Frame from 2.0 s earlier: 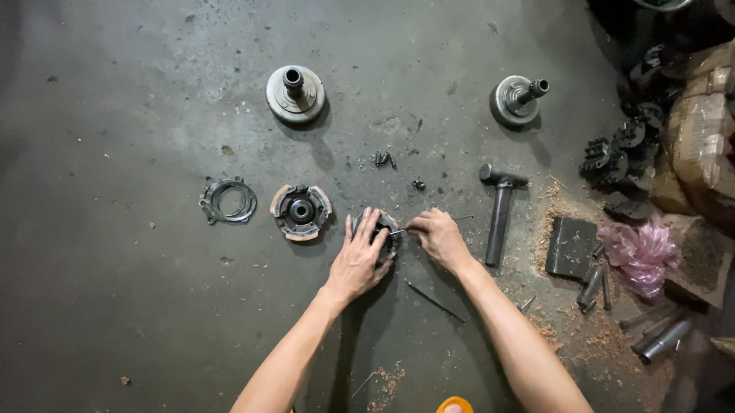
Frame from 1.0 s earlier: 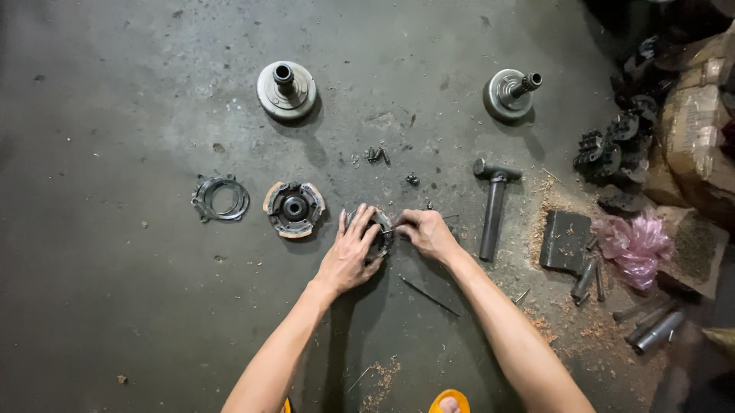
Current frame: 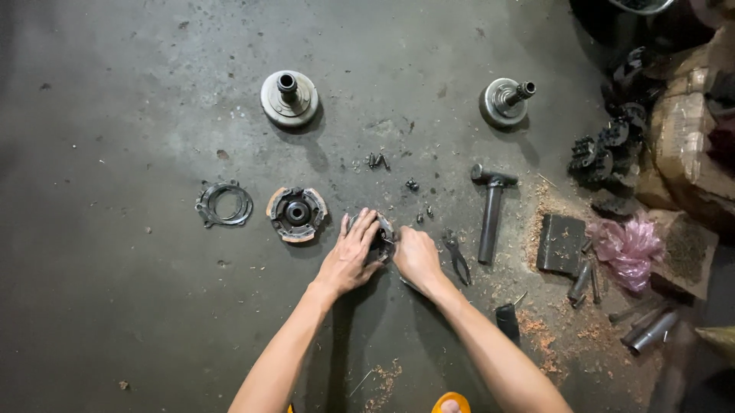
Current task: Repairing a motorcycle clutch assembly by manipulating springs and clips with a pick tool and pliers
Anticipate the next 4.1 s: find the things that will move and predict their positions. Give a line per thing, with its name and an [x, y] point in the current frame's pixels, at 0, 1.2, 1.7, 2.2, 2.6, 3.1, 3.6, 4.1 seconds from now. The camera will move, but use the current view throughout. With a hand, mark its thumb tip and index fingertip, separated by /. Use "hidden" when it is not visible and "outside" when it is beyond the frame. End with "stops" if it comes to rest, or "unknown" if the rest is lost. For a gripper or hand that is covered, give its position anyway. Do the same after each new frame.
thin metal pick tool: [400, 244] hidden hidden [472, 215] stops
small coil spring: hidden hidden hidden [419, 215] [427, 219] [427, 227] [427, 235] [422, 248]
left hand: [379, 267]/[376, 223] [376, 269]/[371, 223] [368, 269]/[368, 216] [383, 259]/[385, 245] [382, 269]/[386, 259] [386, 271]/[390, 261] [386, 271]/[391, 262] [401, 262]/[407, 249]
right hand: [400, 245]/[399, 244] [458, 215]/[456, 218] [419, 194]/[424, 185] [425, 219]/[425, 216] [433, 227]/[434, 222] [429, 233]/[428, 225] [428, 237]/[429, 237] [425, 249]/[423, 247]

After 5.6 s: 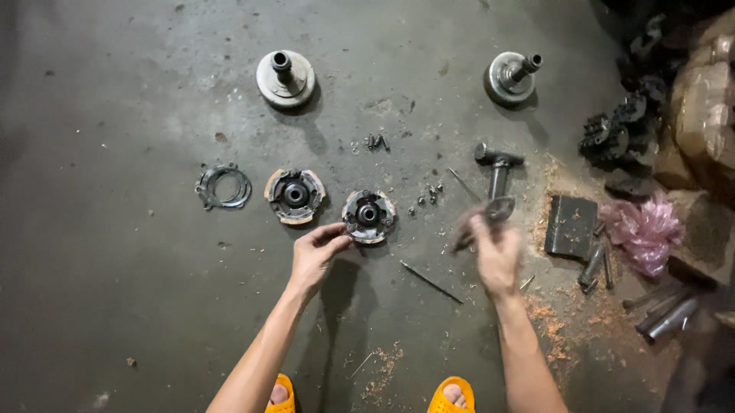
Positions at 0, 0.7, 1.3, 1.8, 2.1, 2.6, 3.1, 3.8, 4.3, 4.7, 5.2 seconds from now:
dark metal pliers: [480, 223] [381, 276] [382, 276] [384, 284] [405, 235] [416, 222] [413, 244] [426, 227] [421, 215] [404, 246] [415, 215]
left hand: [351, 240]/[345, 227] [367, 271]/[367, 259] [377, 281]/[379, 269] [369, 281]/[376, 274] [344, 252]/[343, 247] [356, 234]/[357, 229] [375, 230]/[376, 228] [377, 232]/[377, 230] [377, 236]/[382, 229] [389, 259]/[392, 252] [355, 245]/[356, 241]
right hand: [459, 221]/[465, 229] [385, 288]/[396, 303] [382, 289]/[392, 301] [377, 299]/[389, 311] [396, 243]/[399, 251] [404, 226]/[403, 239] [405, 249]/[397, 258] [417, 231]/[412, 235] [412, 222]/[412, 226] [395, 253]/[399, 265] [402, 227]/[402, 228]

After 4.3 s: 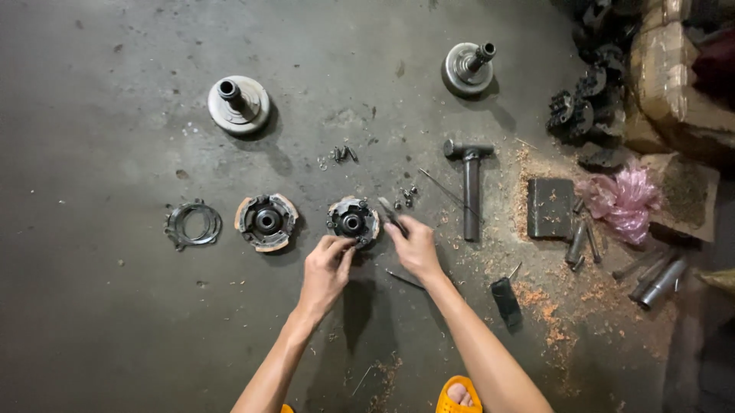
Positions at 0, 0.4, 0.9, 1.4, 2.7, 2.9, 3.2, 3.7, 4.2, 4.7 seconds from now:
dark metal pliers: [395, 220] [381, 255] [390, 221] [395, 257] [441, 225] [425, 203] [414, 225] [385, 253] [393, 232] [392, 238]
left hand: [353, 250]/[356, 242] [369, 271]/[372, 263] [334, 262]/[334, 256] [344, 231]/[345, 227] [381, 236]/[359, 187] [355, 260]/[367, 209] [358, 256]/[358, 236] [357, 262]/[355, 255] [350, 245]/[349, 241] [358, 233]/[357, 235]
right hand: [389, 227]/[389, 231] [374, 263]/[380, 275] [379, 235]/[379, 235] [381, 264]/[379, 263] [427, 228]/[428, 225] [410, 207]/[416, 210] [404, 238]/[406, 231] [377, 260]/[376, 252] [383, 242]/[381, 237] [386, 246]/[384, 238]

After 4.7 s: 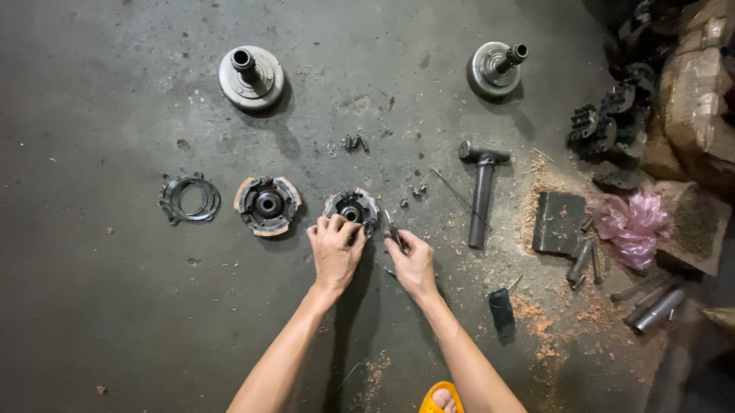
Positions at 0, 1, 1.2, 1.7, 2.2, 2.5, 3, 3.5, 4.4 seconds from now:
three-shoe centrifugal clutch assembly: [351, 215] [351, 219] [351, 238] [349, 238] [354, 237] [354, 237] [351, 238] [352, 246] [355, 239]
thin metal pick tool: [458, 195] [418, 240] [409, 250] [375, 235] [362, 254] [358, 255] hidden hidden hidden
dark metal pliers: [396, 236] [430, 231] stops
left hand: [362, 228]/[361, 230] [360, 246]/[344, 194] [354, 268]/[344, 212] [334, 256]/[318, 226] [338, 245]/[330, 217] [336, 244]/[329, 220] [339, 240]/[333, 223] [343, 242]/[334, 228] [345, 258]/[326, 228]
right hand: [389, 244]/[387, 236] [444, 212]/[440, 209] [409, 251]/[405, 247] [366, 240]/[375, 240] [361, 259]/[359, 255] [357, 259]/[353, 255] [355, 249]/[356, 251] [343, 208]/[349, 211] [374, 236]/[381, 238]

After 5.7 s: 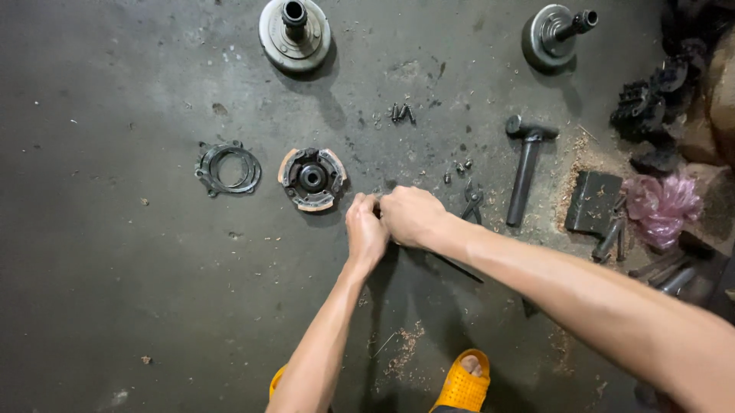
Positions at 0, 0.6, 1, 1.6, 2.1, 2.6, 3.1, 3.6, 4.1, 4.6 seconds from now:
thin metal pick tool: hidden hidden hidden [480, 239] [464, 231] [447, 224] [432, 218] [431, 232] [419, 223] [451, 219]
left hand: [385, 214]/[383, 210] [375, 206]/[384, 212] [396, 216]/[388, 210] [420, 230]/[396, 188] [395, 235]/[378, 205] [395, 218]/[384, 193] [396, 216]/[385, 195] [394, 218]/[387, 195] [396, 212]/[386, 198] [390, 201]/[385, 196]
right hand: [393, 217]/[392, 223] [385, 217]/[388, 220] [390, 206]/[394, 204] [468, 236]/[466, 235] [425, 212]/[431, 209] [425, 209]/[430, 210] [423, 217]/[421, 217] [418, 229]/[414, 224] [416, 223]/[408, 224] [384, 195]/[392, 200]

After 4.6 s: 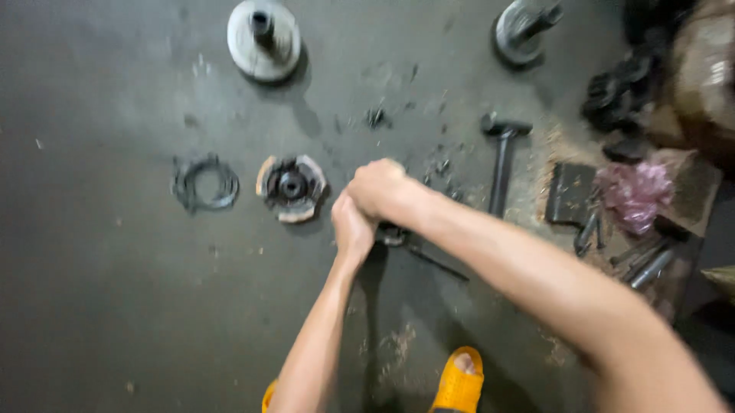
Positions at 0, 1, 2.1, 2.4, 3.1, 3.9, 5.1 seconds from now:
three-shoe centrifugal clutch assembly: [393, 229] [381, 200] [377, 202] [378, 205] [377, 201] [376, 188] [379, 186]
thin metal pick tool: [434, 219] [505, 212] stops
dark metal pliers: [458, 207] [459, 214] [452, 209] [440, 207] [452, 200] [465, 198] [458, 180]
left hand: [372, 202]/[368, 197] [387, 231]/[363, 178] [390, 231]/[368, 179] [389, 229]/[368, 179] [389, 230]/[368, 179] [368, 209]/[374, 163] [397, 214]/[363, 163]
right hand: [366, 196]/[375, 201] [453, 221]/[458, 215] [440, 199]/[429, 201] [423, 193]/[413, 198] [436, 187]/[419, 187] [450, 188]/[439, 185] [443, 164]/[427, 163]

